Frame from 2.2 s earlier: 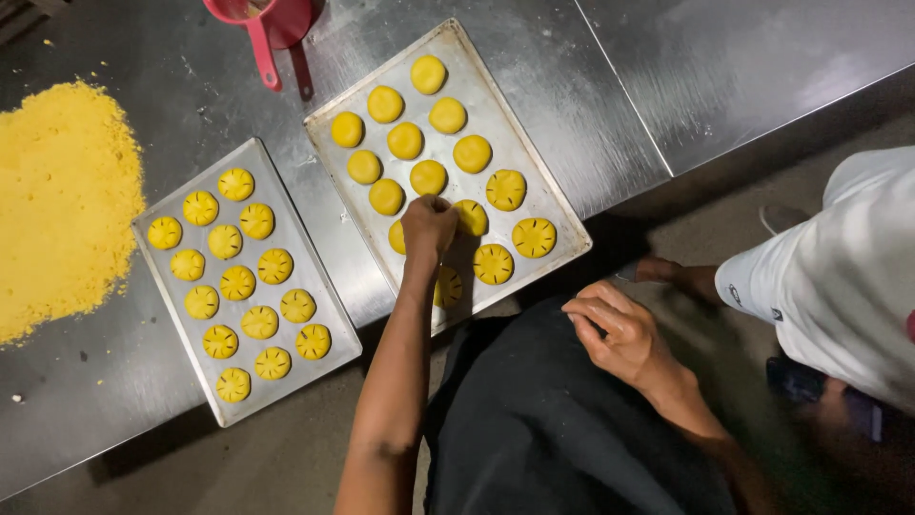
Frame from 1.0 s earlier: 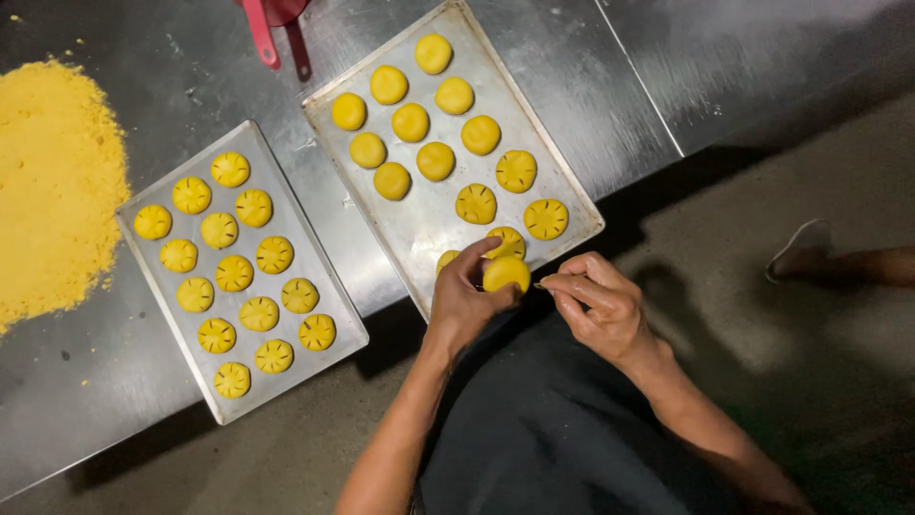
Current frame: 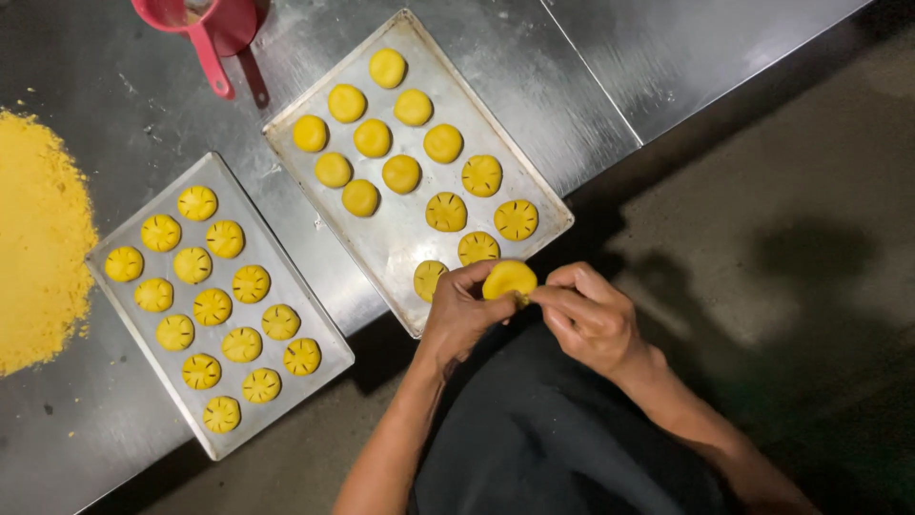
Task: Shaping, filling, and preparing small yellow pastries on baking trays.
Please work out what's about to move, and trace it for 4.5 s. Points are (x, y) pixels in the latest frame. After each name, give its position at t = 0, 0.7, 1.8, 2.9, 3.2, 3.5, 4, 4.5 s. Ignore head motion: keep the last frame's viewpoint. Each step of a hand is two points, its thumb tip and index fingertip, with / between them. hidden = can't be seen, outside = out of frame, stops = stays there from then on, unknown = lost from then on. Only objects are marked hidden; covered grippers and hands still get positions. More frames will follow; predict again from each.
round yellow pastry: (509, 283) (510, 278) (504, 289) (427, 235) stops
round yellow pastry: (443, 143) (443, 143) (443, 143) (443, 143) (486, 132) (493, 226) (451, 354) (434, 429)
small thin metal blade: (529, 296) (538, 293) (528, 285) (616, 208) (615, 203) (568, 236) (495, 324) (496, 379)
left hand: (517, 297)/(519, 274) (516, 286)/(519, 267) (509, 293)/(514, 274) (445, 176)/(427, 178) (485, 150)/(463, 147) (499, 238)/(478, 208) (489, 326)/(475, 300) (481, 379)/(474, 356)
right hand: (552, 298)/(541, 289) (559, 294)/(552, 285) (552, 290)/(540, 283) (627, 209)/(621, 199) (627, 204)/(623, 193) (582, 234)/(574, 227) (512, 319)/(499, 315) (515, 377)/(500, 374)

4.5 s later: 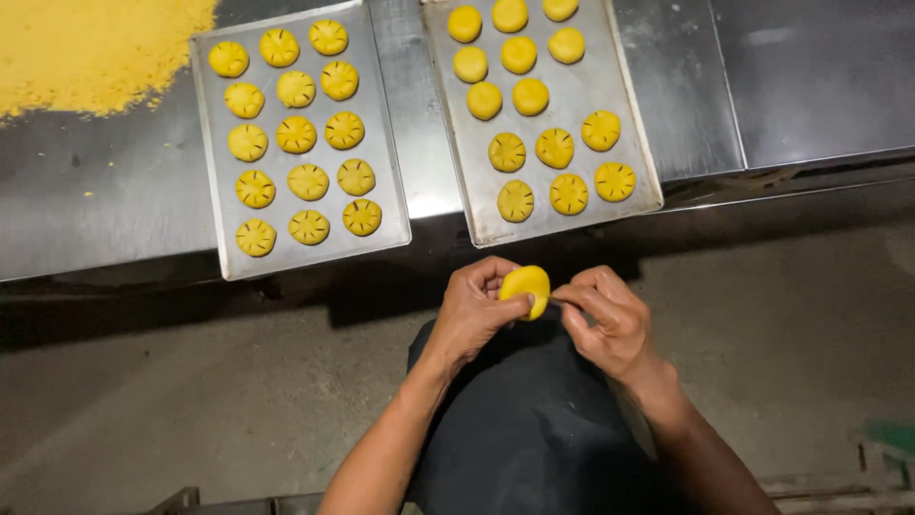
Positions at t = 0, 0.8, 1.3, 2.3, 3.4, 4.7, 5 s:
round yellow pastry: (525, 290) (597, 253) (662, 176) (599, 96) (621, 61) stops
round yellow pastry: (530, 96) (530, 96) (530, 96) (530, 96) (589, 172) (523, 219) (525, 229)
small thin metal blade: (552, 298) (603, 268) (675, 204) (738, 173) (621, 177) (544, 228) (546, 245)
left hand: (530, 297)/(529, 275) (578, 277)/(578, 251) (625, 206)/(623, 189) (586, 116)/(562, 94) (585, 192)/(577, 175) (528, 234)/(533, 216) (530, 236)/(530, 219)
right hand: (568, 305)/(562, 292) (618, 280)/(613, 266) (687, 211)/(684, 197) (748, 178)/(750, 168) (635, 182)/(629, 169) (562, 239)/(556, 227) (564, 247)/(557, 236)

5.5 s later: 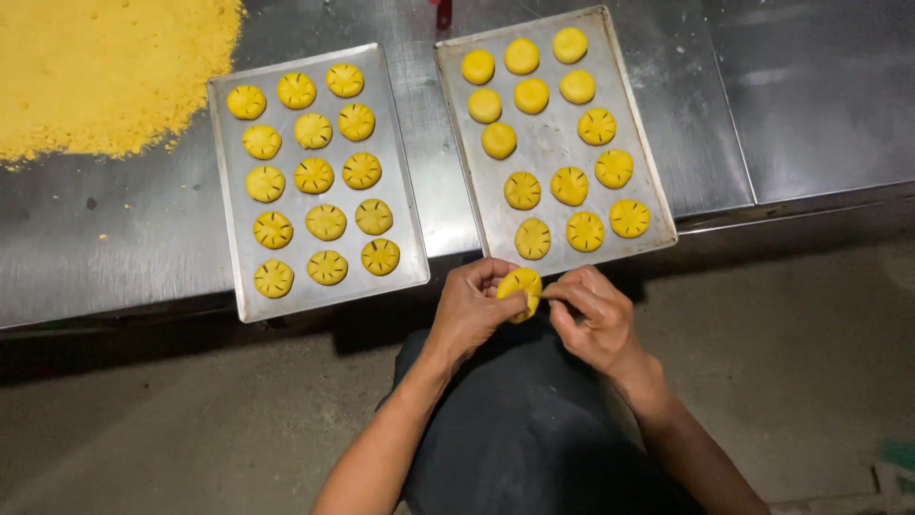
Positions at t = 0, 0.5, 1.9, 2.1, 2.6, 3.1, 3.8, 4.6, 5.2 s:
round yellow pastry: (519, 293) (523, 283) (542, 139) stops
round yellow pastry: (499, 140) (499, 140) (501, 172) (512, 197) (444, 283) (440, 317) (459, 335) (468, 335) (480, 246)
small thin metal blade: (540, 295) (548, 288) (643, 218) (609, 227) (474, 288) (474, 318) (492, 333) (508, 340) (555, 291)
left hand: (523, 298)/(525, 278) (530, 288)/(533, 268) (495, 187)/(477, 186) (507, 207)/(497, 188) (459, 289)/(454, 257) (458, 322)/(458, 297) (473, 333)/(479, 312) (482, 334)/(485, 309) (488, 255)/(479, 237)
right hand: (558, 306)/(553, 295) (565, 292)/(559, 282) (655, 221)/(651, 209) (617, 233)/(613, 222) (494, 291)/(485, 281) (495, 329)/(484, 320) (509, 344)/(499, 334) (524, 343)/(515, 334) (562, 299)/(556, 289)

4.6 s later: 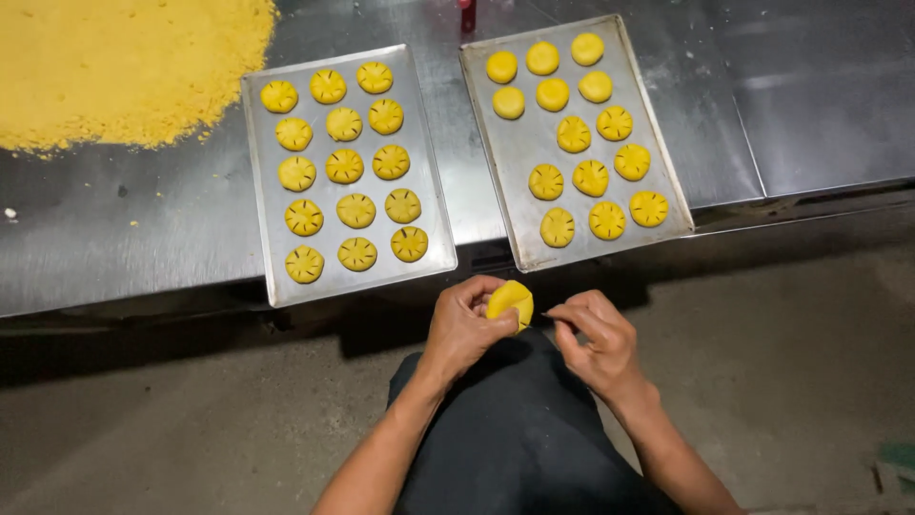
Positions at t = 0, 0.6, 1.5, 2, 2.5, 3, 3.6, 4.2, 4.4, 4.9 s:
round yellow pastry: (510, 305) (512, 225) (511, 131) stops
round yellow pastry: (509, 103) (509, 103) (508, 104) (485, 249) (442, 343) (450, 347) (454, 356) (461, 354) (457, 347) (475, 245)
small thin metal blade: (543, 315) (583, 270) (659, 212) (513, 253) (482, 328) (479, 351) (496, 348) (489, 343) (496, 342) (583, 284)
left hand: (516, 312)/(516, 289) (514, 240)/(503, 223) (498, 139)/(480, 134) (488, 269)/(471, 250) (465, 339)/(459, 315) (470, 348)/(469, 330) (472, 350)/(472, 330) (477, 352)/(477, 331) (476, 349)/(478, 331) (477, 248)/(471, 237)
right hand: (559, 318)/(551, 308) (590, 278)/(584, 268) (667, 217)/(665, 204) (533, 254)/(521, 244) (502, 329)/(487, 321) (505, 357)/(492, 347) (514, 351)/(503, 342) (512, 353)/(502, 343) (522, 350)/(512, 340) (590, 290)/(585, 281)

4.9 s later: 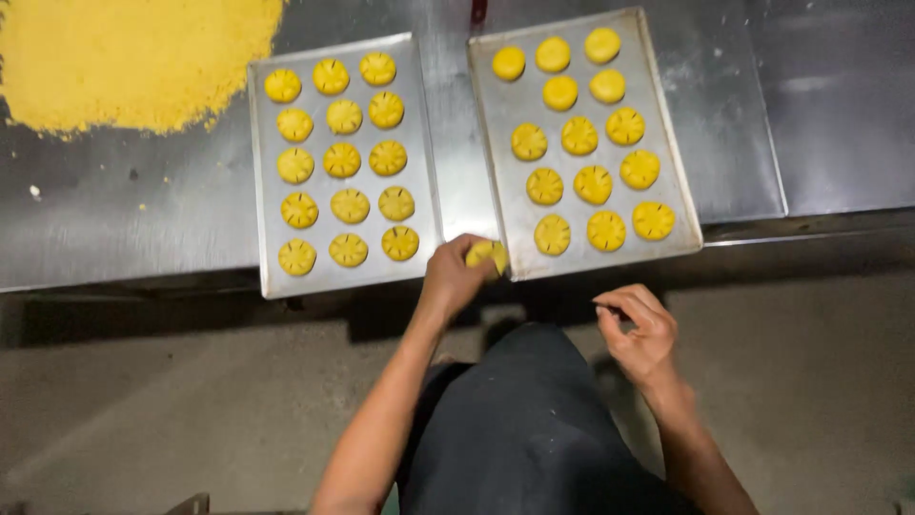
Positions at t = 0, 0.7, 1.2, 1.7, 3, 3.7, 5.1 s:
round yellow pastry: (488, 256) (528, 106) stops
round yellow pastry: (560, 92) (560, 92) (568, 147) (495, 283) (479, 356) (483, 343) (572, 96)
round yellow pastry: (608, 86) (608, 86) (608, 86) (608, 86) (608, 86) (608, 86) (604, 106)
small thin metal blade: (595, 302) (725, 247) (665, 241) (524, 292) (501, 358) (509, 349) (744, 215)
left hand: (492, 257)/(487, 245) (503, 125)/(484, 103) (566, 158)/(558, 141) (501, 291)/(495, 267) (484, 354)/(487, 334) (488, 340)/(490, 318) (589, 110)/(582, 100)
right hand: (601, 308)/(597, 298) (730, 253)/(731, 239) (677, 247)/(674, 235) (544, 298)/(535, 288) (521, 365)/(509, 356) (530, 353)/(520, 342) (750, 221)/(752, 207)

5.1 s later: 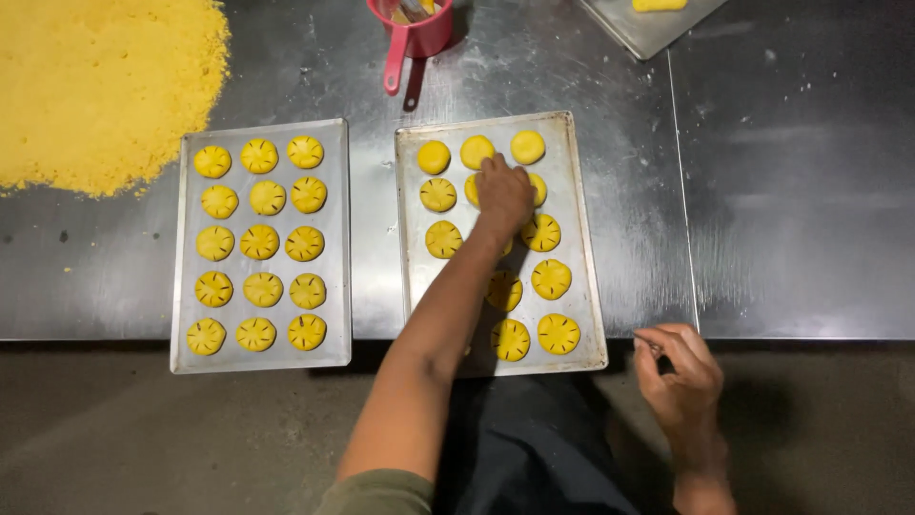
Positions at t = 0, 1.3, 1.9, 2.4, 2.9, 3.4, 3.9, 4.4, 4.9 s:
round yellow pastry: (533, 189) (300, 483) (312, 505) (317, 501) (359, 425) (495, 308) (561, 186) stops
round yellow pastry: (528, 146) (528, 146) (528, 146) (528, 146) (528, 146) (528, 146) (528, 146) (551, 152) (406, 377)
small thin metal blade: (636, 335) (363, 449) (358, 481) (381, 466) (446, 410) (585, 349) (664, 349) (671, 358) (430, 383)
left hand: (524, 186)/(517, 175) (351, 456)/(350, 431) (362, 474)/(367, 438) (361, 455)/(367, 423) (391, 402)/(400, 391) (496, 310)/(489, 281) (557, 187)/(540, 166) (547, 166)/(534, 152) (425, 374)/(425, 344)
right hand: (643, 341)/(643, 330) (383, 463)/(368, 454) (381, 488)/(366, 480) (400, 469)/(386, 461) (462, 414)/(453, 409) (590, 353)/(587, 343) (672, 358)/(674, 345) (674, 366)/(678, 355) (449, 388)/(435, 380)

